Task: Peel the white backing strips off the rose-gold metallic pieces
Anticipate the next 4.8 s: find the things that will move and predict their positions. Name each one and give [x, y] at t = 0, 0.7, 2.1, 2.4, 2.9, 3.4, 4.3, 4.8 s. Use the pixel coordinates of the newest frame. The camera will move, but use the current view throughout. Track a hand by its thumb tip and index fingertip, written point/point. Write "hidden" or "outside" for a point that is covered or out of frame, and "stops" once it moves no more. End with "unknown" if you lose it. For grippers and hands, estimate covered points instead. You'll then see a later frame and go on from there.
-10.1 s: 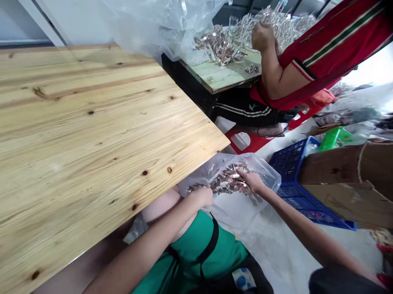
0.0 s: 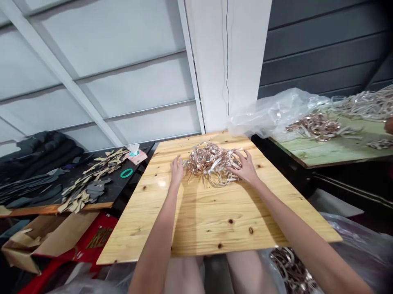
bunch of rose-gold metallic strips: [210, 163] [223, 155] stops
rose-gold strip with white backing: hidden hidden hidden [229, 169] [231, 182] [221, 178] [205, 179] [208, 183]
left hand: [181, 160]/[182, 160] [197, 154]/[197, 151] [202, 171]/[194, 164] [215, 176]/[206, 167] [221, 176]/[224, 170] [211, 174]/[218, 165] [216, 174]/[222, 170] [218, 178]/[225, 170]
right hand: [228, 170]/[233, 155] [241, 151]/[240, 149] [225, 167]/[227, 173] [228, 164]/[230, 169] [220, 175]/[223, 182] [219, 178]/[219, 180] [223, 180]/[218, 175] [222, 178]/[219, 175]

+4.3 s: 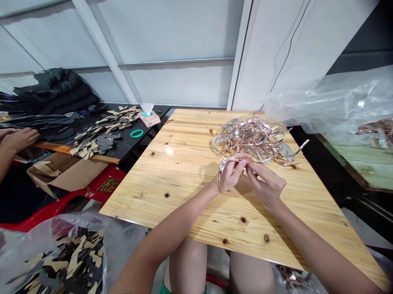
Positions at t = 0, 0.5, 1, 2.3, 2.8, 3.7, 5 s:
rose-gold strip with white backing: [226, 163] [229, 168] [226, 152] [248, 160] [229, 160] [236, 167] [233, 164]
left hand: [247, 162]/[253, 159] [246, 167]/[258, 160] [231, 149]/[232, 158] [239, 157]/[235, 165] [243, 158]/[239, 170] stops
right hand: [249, 170]/[245, 163] [249, 168]/[246, 162] [241, 169]/[235, 166] [253, 160]/[249, 157] [248, 166]/[242, 160] [248, 164]/[242, 161] [248, 165]/[242, 169]

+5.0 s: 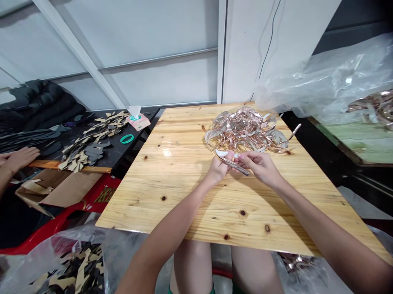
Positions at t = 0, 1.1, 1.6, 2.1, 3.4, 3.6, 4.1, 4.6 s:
rose-gold strip with white backing: [226, 158] [231, 167] [233, 167] [237, 169] [224, 159] [238, 157] [241, 161] [245, 157]
left hand: [234, 151]/[233, 162] [235, 155]/[236, 161] [237, 157]/[238, 162] [238, 158]/[238, 162] [234, 150]/[233, 163] [239, 153]/[231, 166] [240, 157]/[239, 166] [233, 149]/[230, 161]
right hand: [240, 158]/[235, 162] [240, 156]/[236, 159] [240, 157]/[237, 159] [240, 157]/[238, 162] [242, 157]/[240, 159] [242, 160]/[243, 164] [244, 163]/[246, 166] [263, 151]/[264, 160]

